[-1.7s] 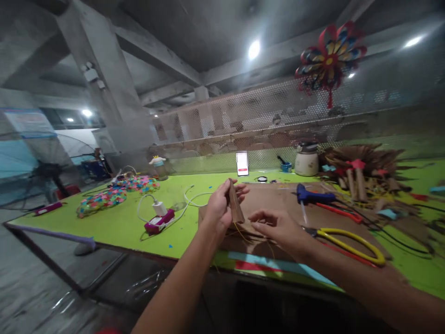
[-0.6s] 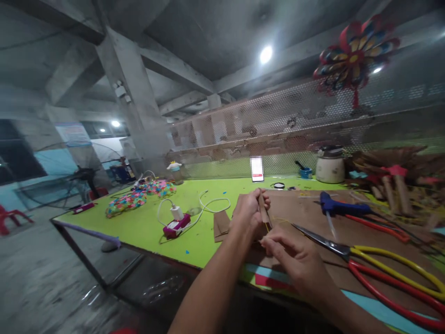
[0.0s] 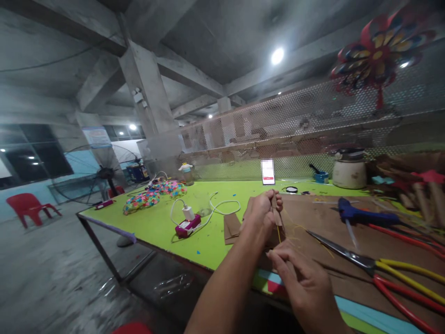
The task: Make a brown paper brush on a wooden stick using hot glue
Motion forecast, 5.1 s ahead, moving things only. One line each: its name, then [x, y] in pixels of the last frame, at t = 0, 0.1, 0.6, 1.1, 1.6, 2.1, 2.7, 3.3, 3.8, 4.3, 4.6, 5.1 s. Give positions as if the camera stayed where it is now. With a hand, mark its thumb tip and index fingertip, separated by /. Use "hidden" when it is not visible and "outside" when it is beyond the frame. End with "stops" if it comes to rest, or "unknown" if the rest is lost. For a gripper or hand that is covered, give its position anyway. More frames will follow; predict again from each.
folded brown paper cone: [277, 215] [277, 217] [274, 210] [273, 205] [273, 205] [273, 216] [277, 214] [276, 209] [273, 207] [255, 200] [241, 202] [243, 217]
long yellow string: [279, 235] [280, 236] [274, 245] [269, 251] [269, 243] [283, 237] [291, 243] [279, 244] [292, 232] [271, 248] [254, 253] [269, 203]
left hand: [275, 193]/[277, 192] [277, 193]/[278, 193] [273, 189]/[273, 188] [267, 182]/[272, 182] [268, 183]/[274, 182] [270, 190]/[272, 189] [279, 191]/[274, 190] [272, 188]/[271, 185] [271, 189]/[261, 188] [258, 180]/[259, 177] [251, 183]/[259, 186] [263, 200]/[267, 211]
right hand: [274, 260]/[273, 270] [275, 261]/[273, 271] [269, 300]/[265, 315] outside/[285, 329] [289, 238]/[285, 236] [289, 258]/[283, 270] [297, 259]/[288, 272] [319, 246]/[308, 257] [316, 268]/[309, 282] outside [359, 309]/[351, 307] [283, 211]/[275, 208]

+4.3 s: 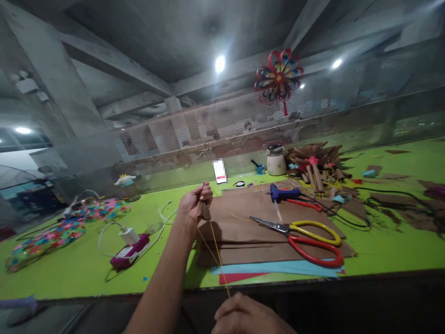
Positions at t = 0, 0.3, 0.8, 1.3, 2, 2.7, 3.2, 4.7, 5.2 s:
folded brown paper cone: [204, 207] [186, 213] [184, 230] [188, 242] [193, 253] [219, 239] [229, 247] [227, 212] [239, 212]
long yellow string: [217, 250] [202, 262] [209, 208] [225, 213] [231, 211] [230, 264] [229, 321] [246, 206] [209, 267]
left hand: [205, 186]/[205, 183] [196, 191]/[202, 193] [203, 207]/[208, 217] [209, 219]/[214, 228] [215, 226]/[219, 235] [231, 212]/[233, 238] [234, 241]/[248, 247] [235, 215]/[240, 209] [246, 215]/[246, 213]
right hand: outside [276, 275]/[272, 276] [222, 213]/[217, 211] [241, 212]/[246, 213] [254, 176]/[257, 184] [227, 229]/[229, 225] [240, 224]/[246, 225] [257, 209]/[253, 209] [314, 240]/[307, 236]

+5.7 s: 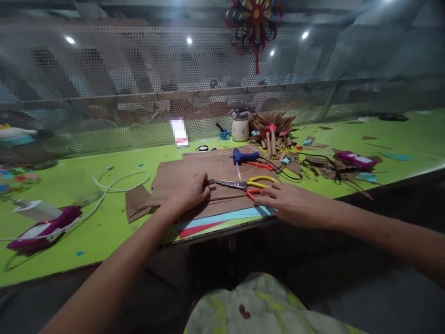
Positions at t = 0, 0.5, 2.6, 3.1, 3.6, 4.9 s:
long yellow string: [165, 238] [165, 242] [167, 235] [167, 236] [171, 246] hidden
red and yellow scissors: [250, 186] [250, 183] hidden hidden hidden [239, 179]
stack of brown, blue and red sheets: [219, 199] [219, 199] [221, 177] [218, 177] [216, 181] [210, 205]
left hand: [209, 186]/[207, 184] [217, 190]/[214, 183] [215, 180]/[220, 179] [215, 180]/[216, 180] [212, 188]/[208, 186] unknown
right hand: [273, 207]/[253, 202] [268, 197]/[252, 192] [260, 165]/[262, 169] [261, 170]/[263, 174] [249, 175]/[250, 175] [306, 202]/[299, 196]

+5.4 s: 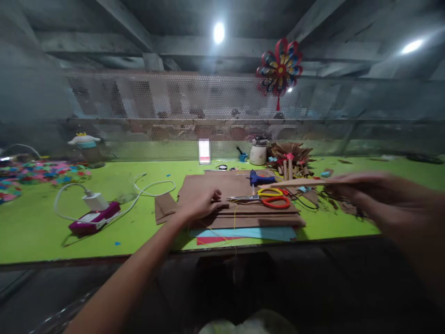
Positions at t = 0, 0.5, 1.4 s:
folded brown paper cone: [220, 206] [218, 202] [97, 196]
long yellow string: [212, 231] [211, 235] [84, 228]
tan paper piece with yellow strings: [296, 183] [254, 191] [235, 185]
left hand: [224, 203]/[221, 199] [217, 201]/[214, 204] [95, 201]/[97, 195]
right hand: [332, 192]/[331, 184] [276, 193]/[275, 190] [259, 196]/[257, 197]

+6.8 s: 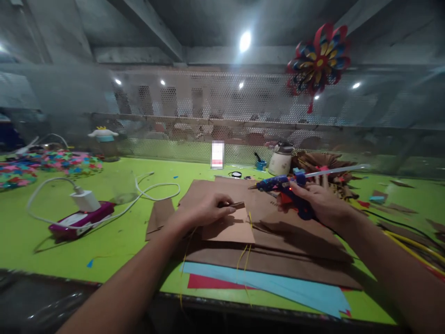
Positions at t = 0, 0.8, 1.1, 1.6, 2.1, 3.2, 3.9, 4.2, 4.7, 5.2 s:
blue hot glue gun: [282, 185] [281, 194] [278, 195] [277, 196] [277, 197] [275, 198] [279, 195] [275, 196] [278, 196] [280, 193]
left hand: [236, 210]/[237, 212] [234, 208]/[235, 206] [235, 210]/[236, 207] [234, 210]/[236, 209] [234, 210]/[236, 209] [235, 210]/[236, 210] [233, 210]/[235, 210] [234, 210]/[236, 209] [232, 208]/[234, 208] [235, 205]/[236, 202]
right hand: [290, 185]/[282, 199] [289, 199]/[287, 217] [284, 200]/[285, 219] [282, 202]/[288, 221] [282, 204]/[293, 222] [278, 204]/[291, 222] [283, 202]/[295, 220] [278, 203]/[290, 220] [283, 202]/[295, 221] [286, 198]/[294, 218]

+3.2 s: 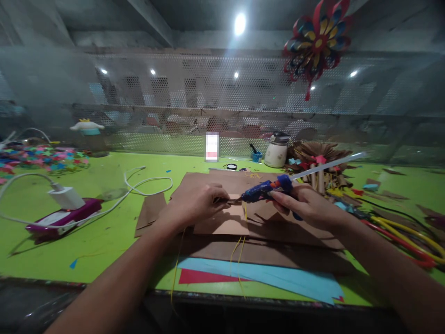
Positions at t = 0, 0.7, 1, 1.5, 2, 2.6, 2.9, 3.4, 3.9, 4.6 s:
right hand: [271, 196]/[285, 214] [277, 193]/[289, 211] [272, 195]/[284, 212] [277, 194]/[288, 212] [279, 189]/[287, 210] [274, 191]/[284, 210] [271, 195]/[283, 209] [271, 197]/[279, 208] [271, 196]/[275, 206] [267, 197]/[275, 210]

